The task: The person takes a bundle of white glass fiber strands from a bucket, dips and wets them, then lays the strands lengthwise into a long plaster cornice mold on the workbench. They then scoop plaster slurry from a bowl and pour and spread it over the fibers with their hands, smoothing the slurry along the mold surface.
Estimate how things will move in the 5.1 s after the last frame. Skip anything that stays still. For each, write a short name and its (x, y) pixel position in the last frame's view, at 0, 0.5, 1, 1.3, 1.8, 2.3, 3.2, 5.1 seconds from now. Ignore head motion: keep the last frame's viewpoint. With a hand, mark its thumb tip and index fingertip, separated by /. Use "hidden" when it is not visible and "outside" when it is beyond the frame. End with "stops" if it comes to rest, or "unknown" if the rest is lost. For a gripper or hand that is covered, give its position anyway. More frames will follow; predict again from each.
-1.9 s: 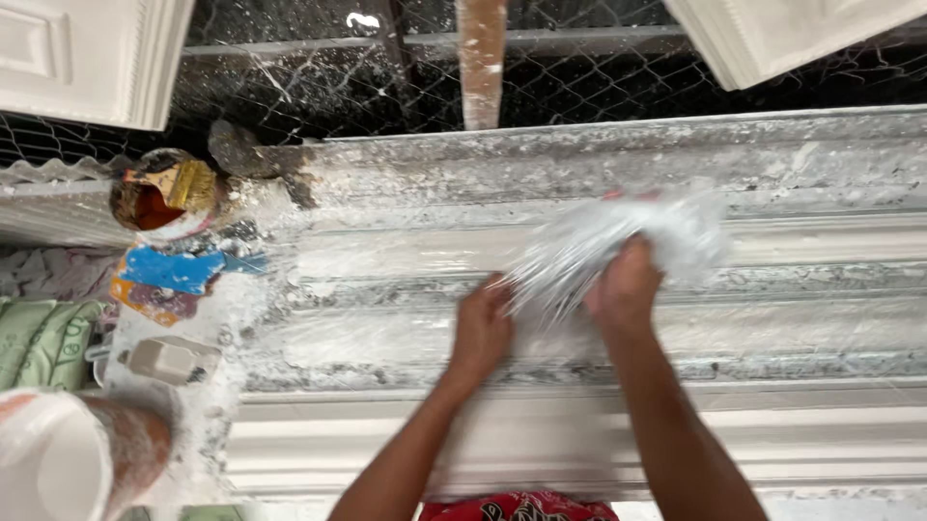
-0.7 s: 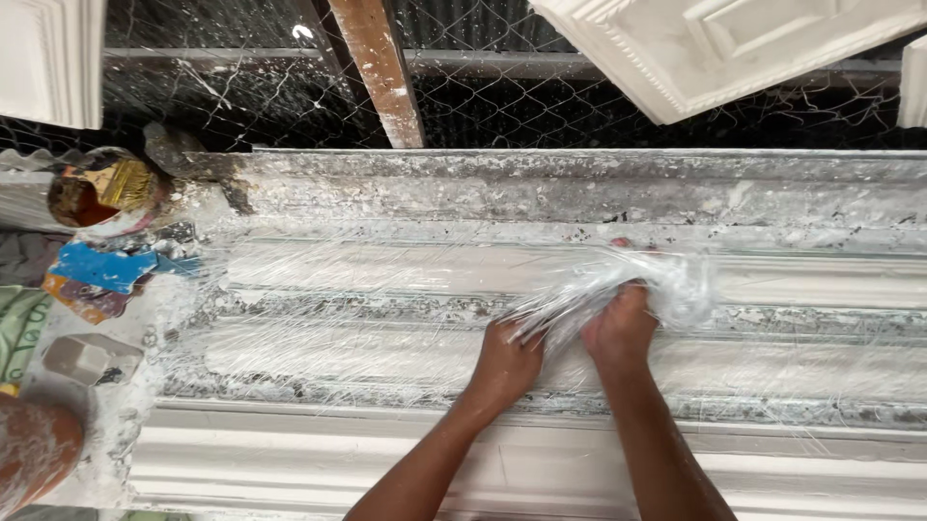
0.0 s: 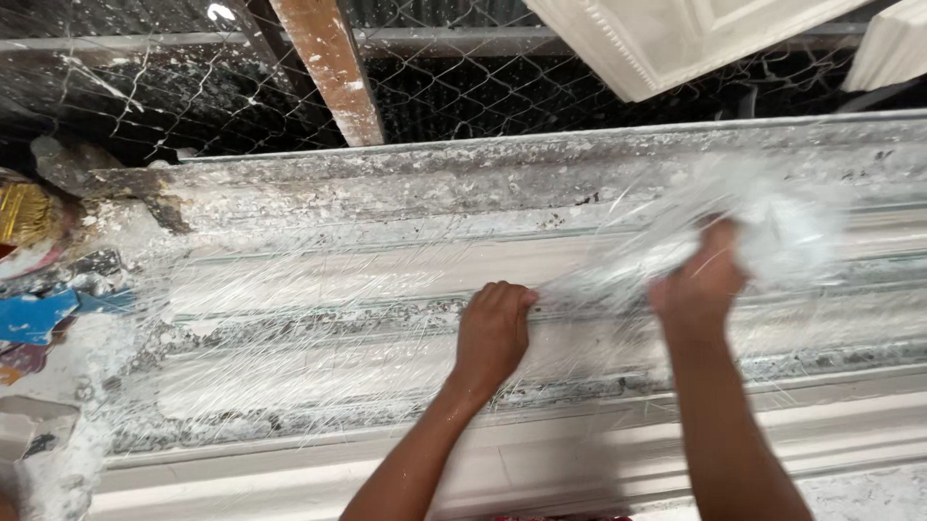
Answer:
bundle of white glass fiber strands: (724, 236) (884, 226) (709, 240) (914, 164) (910, 174) outside (836, 230) outside
left hand: (527, 299)/(527, 302) (457, 273)/(452, 275) (607, 307)/(613, 303) (515, 273)/(493, 269) (649, 267)/(644, 274) (695, 227)/(676, 231) (710, 250)/(689, 218) (795, 262)/(788, 267)
right hand: (710, 218)/(703, 212) (892, 215)/(861, 198) (730, 234)/(698, 237) outside/(916, 145) (902, 172)/(855, 165) outside (839, 220)/(811, 212) outside

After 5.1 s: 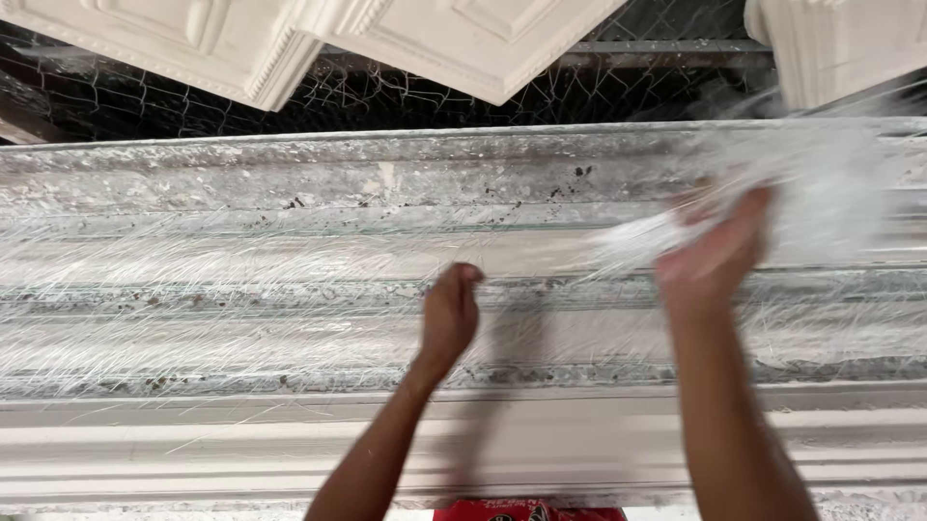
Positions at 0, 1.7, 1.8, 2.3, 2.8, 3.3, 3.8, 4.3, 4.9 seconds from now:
bundle of white glass fiber strands: (775, 203) (766, 210) (810, 206) (840, 229) outside outside outside outside outside
left hand: (470, 273)/(479, 278) (634, 275)/(629, 265) (634, 280)/(638, 291) (675, 278)/(669, 263) (633, 249)/(612, 235) (627, 248)/(608, 255) (714, 259)/(706, 265) (871, 263)/(848, 280) (918, 278)/(902, 293)
right hand: (756, 202)/(726, 202) (767, 198)/(740, 208) (807, 189)/(772, 190) (855, 220)/(811, 234) outside outside outside outside outside

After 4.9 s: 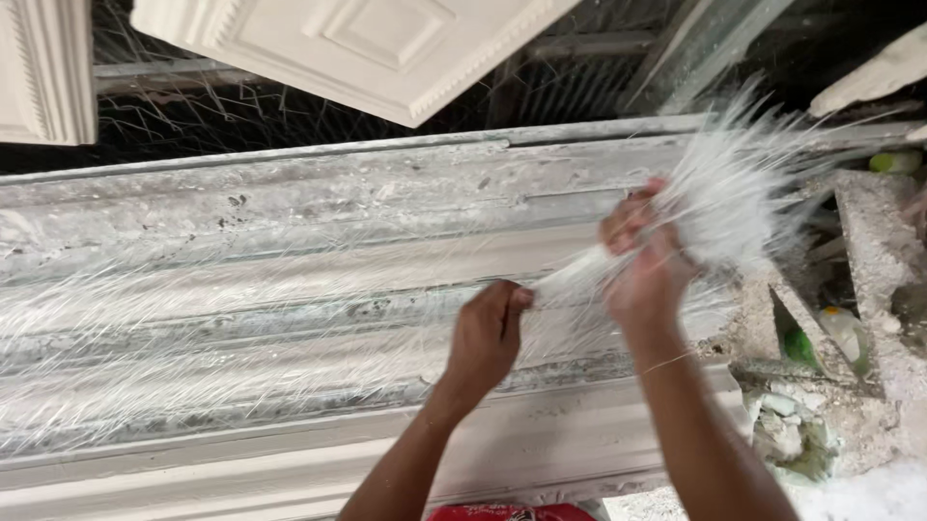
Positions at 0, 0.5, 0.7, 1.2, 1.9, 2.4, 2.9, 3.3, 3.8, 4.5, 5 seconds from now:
bundle of white glass fiber strands: (695, 210) (772, 201) (840, 176) (803, 214) (835, 219) outside outside (923, 215) (903, 180) (402, 277) (415, 199)
left hand: (518, 292)/(523, 304) (576, 273)/(570, 261) (601, 268)/(601, 278) (656, 269)/(641, 256) (703, 255)/(696, 263) (698, 234)/(673, 216) (646, 226)/(634, 232) (658, 226)/(644, 209) (461, 239)/(448, 245) (163, 283)/(123, 261) (122, 281)/(129, 278)
right hand: (652, 207)/(649, 190) (755, 197)/(737, 174) (804, 174)/(784, 152) (813, 192)/(774, 171) (836, 196)/(818, 184) outside outside outside/(911, 176) outside (429, 251)/(402, 270) (444, 155)/(433, 178)

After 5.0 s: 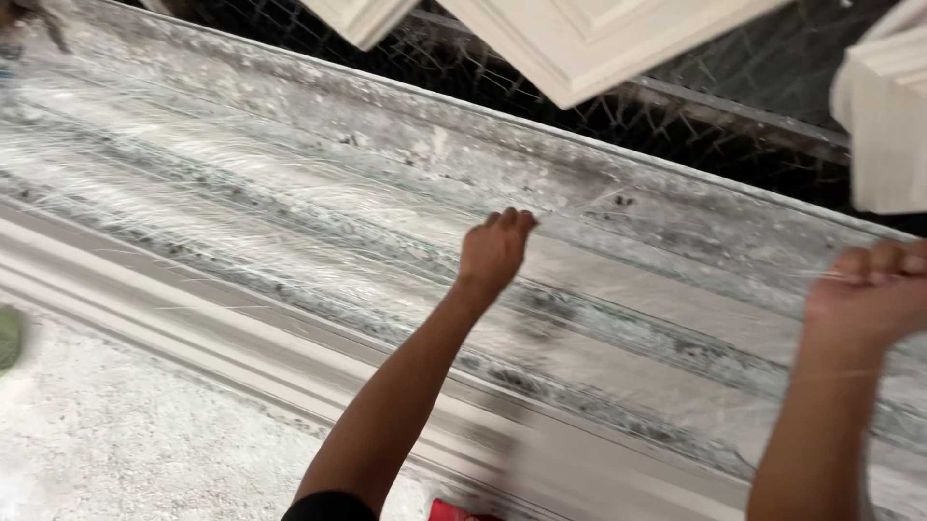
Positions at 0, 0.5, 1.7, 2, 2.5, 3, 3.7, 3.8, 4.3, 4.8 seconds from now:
left hand: (524, 229)/(521, 228) (304, 151)/(305, 146) (94, 114)/(89, 93) (68, 142)/(99, 121) outside outside outside outside outside outside

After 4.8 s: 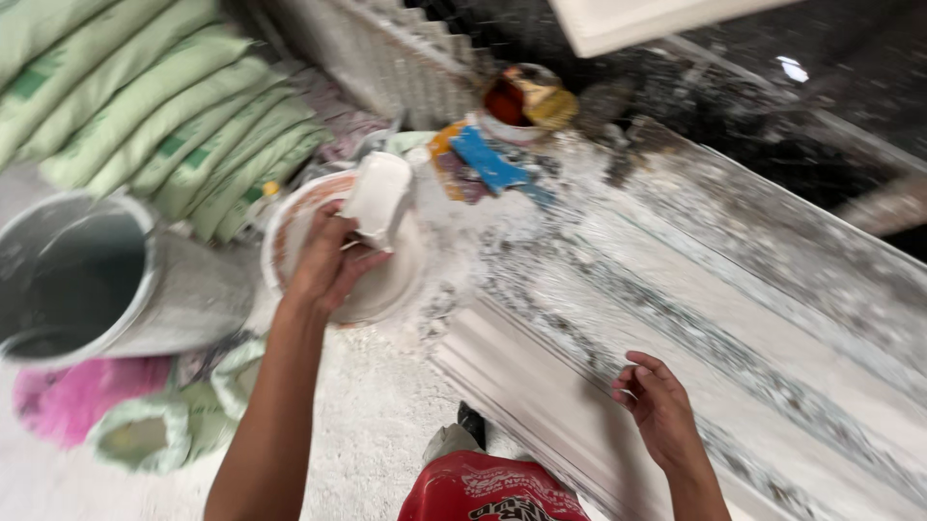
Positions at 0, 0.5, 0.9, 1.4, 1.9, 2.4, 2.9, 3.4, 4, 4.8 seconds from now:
small rectangular plastic scoop: (377, 200) (591, 204) (609, 215) (597, 216) (624, 229) (712, 274) (842, 357) outside outside outside
left hand: (356, 221)/(352, 202) (543, 203)/(544, 188) (576, 207)/(573, 199) (571, 208)/(567, 200) (600, 221)/(596, 209) (684, 263)/(682, 248) (802, 330)/(796, 311) outside outside outside
right hand: (642, 370)/(628, 358) (768, 489)/(754, 470) outside/(772, 506) (771, 511)/(763, 493) (773, 520)/(767, 501) outside outside outside outside outside

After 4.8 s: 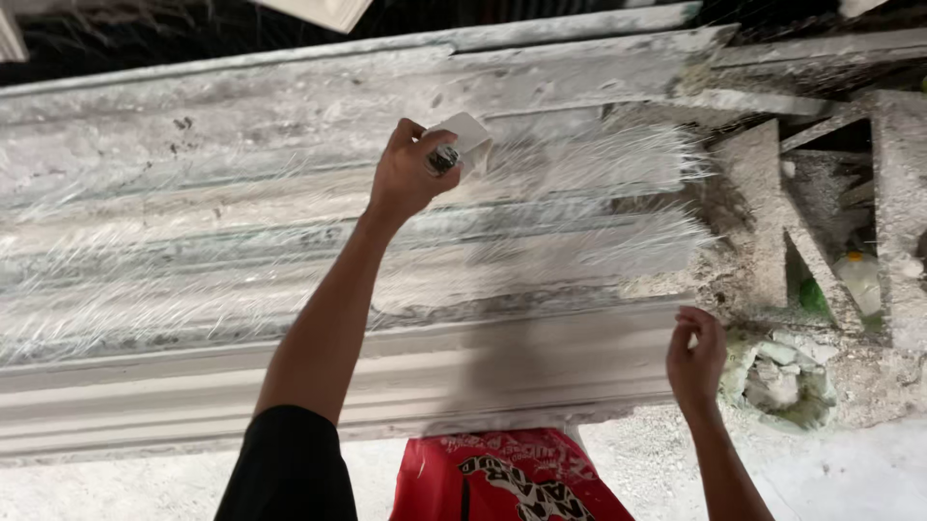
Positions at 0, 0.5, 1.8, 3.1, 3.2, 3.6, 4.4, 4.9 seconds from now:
small rectangular plastic scoop: (458, 143) (570, 131) (293, 256) outside outside outside outside outside
left hand: (455, 169)/(448, 139) (566, 168)/(570, 138) (277, 281)/(273, 269) outside outside outside outside outside
right hand: (681, 323)/(679, 312) (637, 316)/(645, 298) (592, 287)/(600, 272) outside outside outside outside outside

